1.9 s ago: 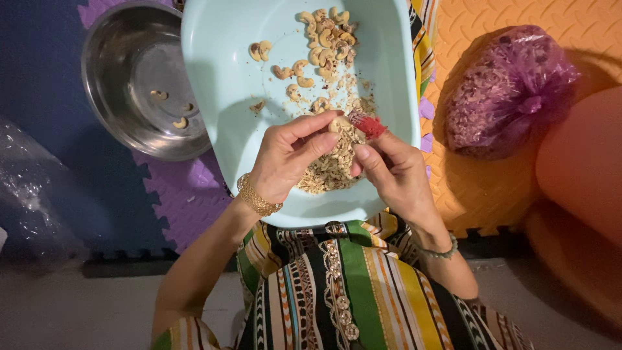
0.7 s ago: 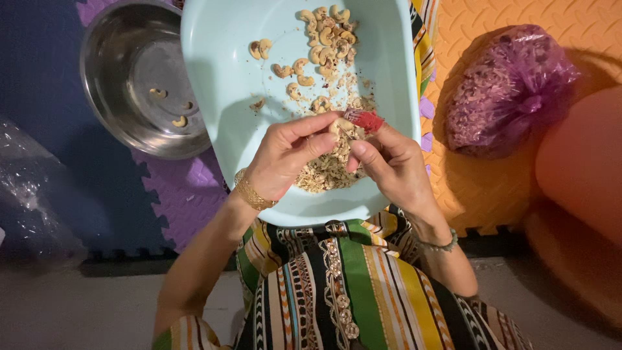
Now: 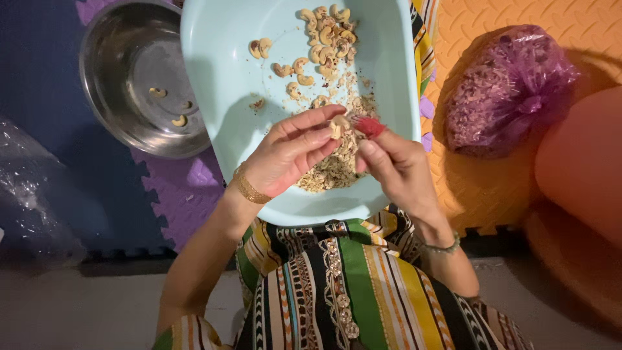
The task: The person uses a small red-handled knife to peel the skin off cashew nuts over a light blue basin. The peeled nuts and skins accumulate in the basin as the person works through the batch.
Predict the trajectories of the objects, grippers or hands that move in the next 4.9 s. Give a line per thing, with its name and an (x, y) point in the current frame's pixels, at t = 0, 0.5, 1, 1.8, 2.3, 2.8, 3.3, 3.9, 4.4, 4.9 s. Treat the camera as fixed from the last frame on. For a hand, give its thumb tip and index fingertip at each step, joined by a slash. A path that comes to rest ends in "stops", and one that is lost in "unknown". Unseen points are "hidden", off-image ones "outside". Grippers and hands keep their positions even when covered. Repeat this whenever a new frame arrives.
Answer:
small peeling knife: (362, 132) (363, 136) (364, 140) (355, 152) (351, 158) (348, 148) (358, 142) (347, 141) (351, 141) (368, 130)
pale cashew nut: (337, 126) (330, 126) (327, 127) (332, 140) (332, 139) (331, 130) (327, 132) (328, 134) (329, 132) (338, 136)
left hand: (328, 134)/(342, 109) (322, 133)/(334, 113) (320, 134)/(335, 107) (332, 158)/(341, 121) (333, 157)/(341, 123) (329, 147)/(338, 120) (317, 134)/(333, 138) (321, 132)/(333, 140) (323, 127)/(338, 127) (330, 135)/(341, 135)
right hand: (356, 139)/(344, 155) (369, 146)/(355, 127) (366, 151)/(356, 127) (357, 163)/(343, 148) (354, 165)/(342, 152) (350, 155)/(344, 148) (355, 149)/(345, 133) (356, 151)/(346, 146) (354, 146)/(340, 155) (338, 142)/(350, 114)

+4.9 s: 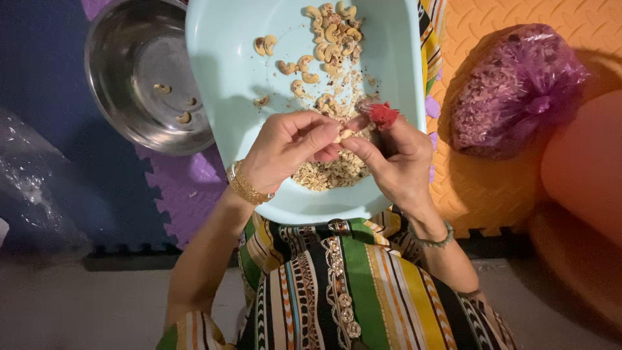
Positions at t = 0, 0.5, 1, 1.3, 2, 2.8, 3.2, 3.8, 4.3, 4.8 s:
small peeling knife: (374, 128) (372, 137) (361, 146) (359, 146) (354, 141) (354, 137) (358, 138) (354, 134) (355, 132) (361, 136)
pale cashew nut: (343, 134) (342, 129) (344, 128) (346, 130) (341, 128) (341, 122) (342, 118) (340, 117) (338, 115) (346, 120)
left hand: (335, 133)/(346, 133) (332, 135)/(344, 126) (333, 136)/(346, 115) (330, 135)/(342, 114) (327, 132)/(335, 114) (329, 126)/(334, 109) (329, 122)/(333, 102) (328, 122)/(333, 102) (328, 119)/(334, 103) (333, 122)/(346, 108)
right hand: (343, 141)/(356, 112) (383, 144)/(366, 148) (360, 149)/(356, 135) (360, 153)/(359, 146) (355, 141)/(350, 135) (357, 142)/(354, 134) (358, 145)/(351, 144) (359, 144)/(355, 132) (363, 138)/(352, 128) (364, 145)/(356, 138)

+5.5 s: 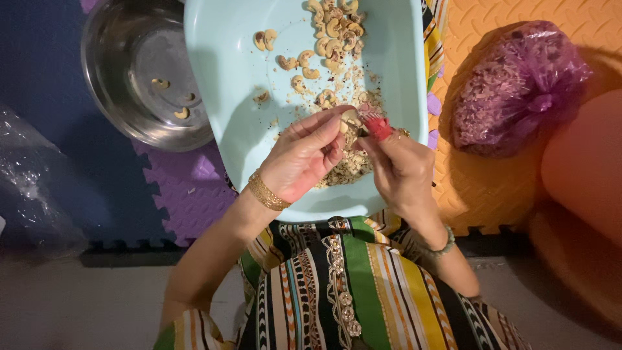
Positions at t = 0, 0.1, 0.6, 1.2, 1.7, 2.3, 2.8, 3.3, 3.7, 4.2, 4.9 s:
small peeling knife: (361, 131) (360, 129) (369, 131) (376, 139) (367, 138) (368, 138) (366, 135) (373, 138) (378, 137) (368, 139) (363, 138)
left hand: (336, 122)/(348, 108) (337, 121)/(347, 107) (340, 125)/(355, 110) (336, 125)/(353, 107) (338, 130)/(353, 112) (341, 129)/(355, 112) (339, 132)/(353, 115) (345, 135)/(359, 121) (339, 133)/(355, 117) (337, 132)/(349, 114) (336, 131)/(347, 121)
right hand: (362, 142)/(360, 129) (370, 135)/(363, 124) (372, 137)/(358, 127) (373, 148)/(365, 123) (368, 144)/(360, 124) (369, 144)/(364, 116) (374, 145)/(365, 131) (372, 145)/(359, 128) (376, 143)/(364, 120) (366, 146)/(358, 124) (370, 145)/(367, 138)

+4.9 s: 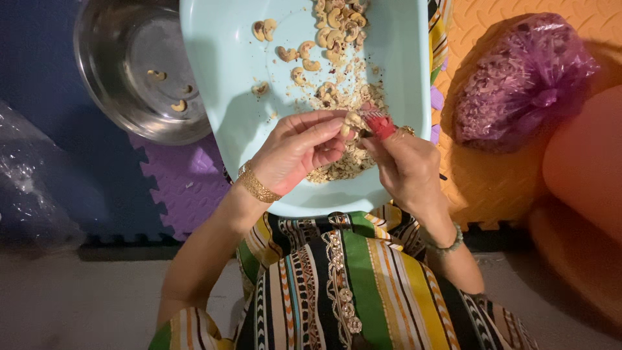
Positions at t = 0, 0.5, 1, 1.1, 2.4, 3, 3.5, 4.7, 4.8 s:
small peeling knife: (364, 133) (365, 134) (385, 127) (384, 128) (373, 145) (377, 139) (369, 128) (363, 130) (362, 129)
pale cashew nut: (351, 122) (346, 121) (351, 125) (355, 129) (158, 22) stops
cashew nut with brown skin patches: (305, 48) (305, 48) (305, 48) (305, 48) (305, 48) (322, 53) (342, 107) (351, 122) (351, 122)
left hand: (337, 126)/(349, 116) (338, 124)/(353, 124) (346, 133)/(355, 112) (349, 143)/(354, 117) (269, 57)/(271, 43) (322, 64)/(322, 51) (331, 118)/(343, 98) (336, 124)/(348, 105) (338, 123)/(349, 105)
right hand: (372, 141)/(369, 133) (371, 142)/(362, 135) (389, 134)/(377, 113) (376, 140)/(374, 115) (373, 123)/(357, 114) (379, 119)/(366, 110) (368, 138)/(357, 121) (370, 142)/(364, 139) (368, 136)/(361, 134)

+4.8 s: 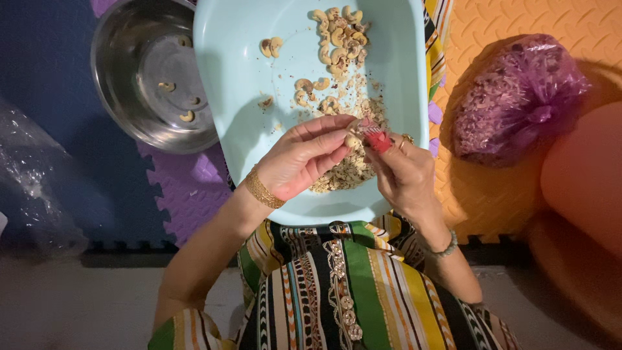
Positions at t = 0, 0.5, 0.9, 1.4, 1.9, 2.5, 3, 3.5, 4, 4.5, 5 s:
cashew nut with brown skin patches: (354, 134) (354, 137) (356, 129) (348, 132) (348, 132) (348, 131) (344, 132) (346, 134) (342, 129) stops
right hand: (369, 147)/(363, 145) (379, 141)/(365, 141) (379, 146)/(370, 138) (364, 162)/(357, 166) (368, 157)/(358, 168) (363, 157)/(359, 150) (361, 152)/(352, 159) (368, 149)/(356, 144) (370, 153)/(362, 139) (363, 161)/(352, 157) (360, 160)/(353, 152)

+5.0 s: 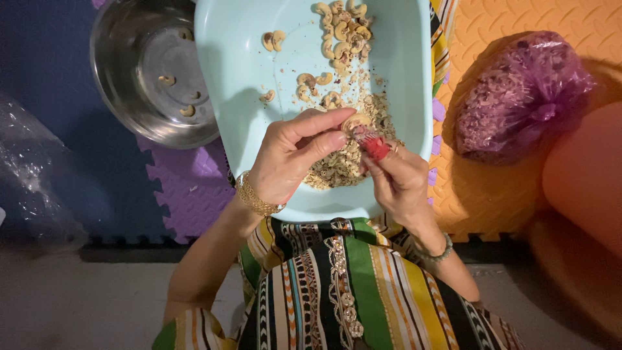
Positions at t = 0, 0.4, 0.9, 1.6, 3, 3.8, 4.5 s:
left hand: (342, 137)/(351, 107) (342, 136)/(350, 107) (338, 139)/(348, 110) (339, 139)/(346, 111) (341, 144)/(349, 120) (344, 145)/(351, 121) (338, 138)/(344, 120)
right hand: (364, 156)/(357, 149) (366, 149)/(359, 143) (369, 150)/(372, 124) (364, 151)/(361, 137) (369, 149)/(366, 129) (364, 149)/(362, 125) (365, 154)/(367, 125)

